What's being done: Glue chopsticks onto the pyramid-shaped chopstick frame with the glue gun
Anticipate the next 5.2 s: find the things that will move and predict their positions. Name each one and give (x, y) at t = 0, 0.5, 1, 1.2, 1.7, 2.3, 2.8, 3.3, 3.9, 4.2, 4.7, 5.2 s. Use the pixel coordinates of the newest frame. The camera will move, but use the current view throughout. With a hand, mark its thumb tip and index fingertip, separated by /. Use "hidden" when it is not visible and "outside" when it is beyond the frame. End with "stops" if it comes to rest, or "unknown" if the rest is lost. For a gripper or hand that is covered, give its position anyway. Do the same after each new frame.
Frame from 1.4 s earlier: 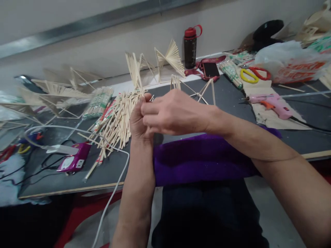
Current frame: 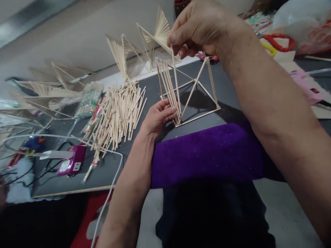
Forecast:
single wooden chopstick: (176, 83) (177, 88) (177, 88) (175, 89) (175, 91) (175, 91) (175, 92) (175, 92) (174, 93) (173, 92) (174, 94) (176, 96)
left hand: (178, 108)/(177, 101) (181, 114)/(179, 98) (183, 115)/(181, 100) (183, 115)/(181, 101) (183, 116)/(181, 102) (184, 115)/(182, 103) (184, 114)/(182, 103) (184, 113)/(182, 103) (182, 115)/(181, 104) (176, 113)/(176, 103) stops
right hand: (174, 49)/(171, 47) (175, 62)/(171, 62) (174, 62)/(170, 63) (172, 62)/(168, 63) (170, 63)/(168, 65) (171, 65)/(169, 67) (174, 67)/(169, 70) (174, 67)/(168, 71) (175, 67)/(169, 70) (179, 65)/(175, 67) (177, 66)/(178, 69) (177, 57)/(171, 55)

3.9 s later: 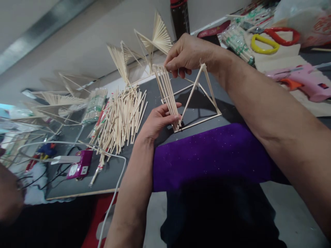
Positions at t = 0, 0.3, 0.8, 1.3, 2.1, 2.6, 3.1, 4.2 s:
left hand: (182, 118)/(181, 106) (176, 116)/(176, 105) (176, 115)/(177, 106) (177, 115)/(176, 108) (182, 111)/(178, 106) unknown
right hand: (173, 70)/(167, 74) (177, 68)/(173, 70) (174, 69)/(175, 73) (175, 61)/(169, 59) (191, 19)/outside outside (180, 12)/(175, 19) (177, 68)/(177, 69)

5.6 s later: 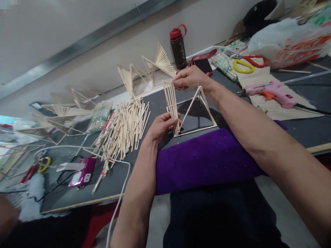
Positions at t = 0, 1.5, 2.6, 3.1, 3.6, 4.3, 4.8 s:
right hand: (173, 85)/(174, 86) (173, 85)/(172, 85) (176, 86)/(173, 86) (176, 86)/(176, 87) (177, 91)/(182, 92) (175, 91)/(179, 90) (174, 91)/(177, 90)

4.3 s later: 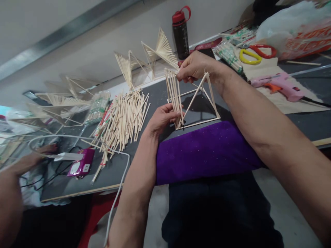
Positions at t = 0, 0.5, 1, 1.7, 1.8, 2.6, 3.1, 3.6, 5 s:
right hand: (177, 80)/(181, 80) (175, 80)/(179, 79) (177, 75)/(180, 76) (182, 75)/(176, 74) (181, 75)/(176, 74) (179, 74)/(174, 73) (178, 74)/(173, 73) (177, 73)/(174, 74) (206, 84)/(202, 87)

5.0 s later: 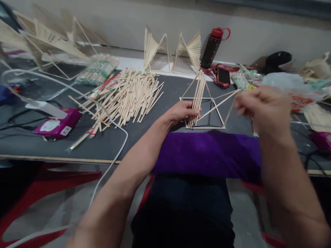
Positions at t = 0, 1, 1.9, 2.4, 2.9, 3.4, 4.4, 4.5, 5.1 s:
pyramid-shaped chopstick frame: (205, 103) (205, 103) (204, 96) stops
single wooden chopstick: (201, 99) (202, 98) (185, 93) (186, 133) (192, 128) (193, 128) (192, 127) (193, 127) (185, 116)
scissors with yellow and red handles: (252, 87) (252, 87) (252, 87) (252, 87) (252, 87) (250, 89) (278, 69) (273, 75) (236, 127)
left hand: (200, 115)/(201, 111) (202, 116)/(202, 111) (191, 88)/(188, 98) (207, 121)/(204, 121) (212, 117)/(205, 117) (211, 118)/(204, 118) (209, 114)/(204, 115) (210, 113)/(205, 113) (199, 95)/(195, 98)
right hand: (235, 97)/(232, 98) (198, 121)/(200, 123) (205, 112)/(204, 115) (209, 118)/(207, 119) (263, 86)/(257, 88) (253, 94)/(257, 92) (285, 76)/(294, 68) unknown

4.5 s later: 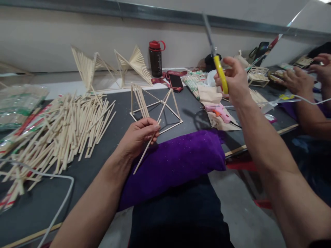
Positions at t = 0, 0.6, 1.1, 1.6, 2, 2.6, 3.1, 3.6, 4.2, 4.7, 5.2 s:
single wooden chopstick: (147, 147) (128, 142) (139, 142) (144, 145) (146, 144) (155, 130) (157, 131) (146, 122) (150, 123) (152, 123) (154, 127)
scissors with yellow and red handles: (209, 76) (186, 134) (178, 139) (181, 140) (182, 139) (182, 139) (182, 141) (174, 134) (176, 135) (177, 136) (178, 138)
left hand: (160, 127)/(156, 128) (134, 118)/(133, 121) (152, 130)/(150, 129) (156, 133)/(155, 133) (159, 133)/(156, 131) (159, 129)/(158, 137) (160, 129)/(158, 141) (151, 124)/(150, 126) (153, 123)/(154, 136) (156, 124)/(154, 126) (156, 126)/(158, 136)

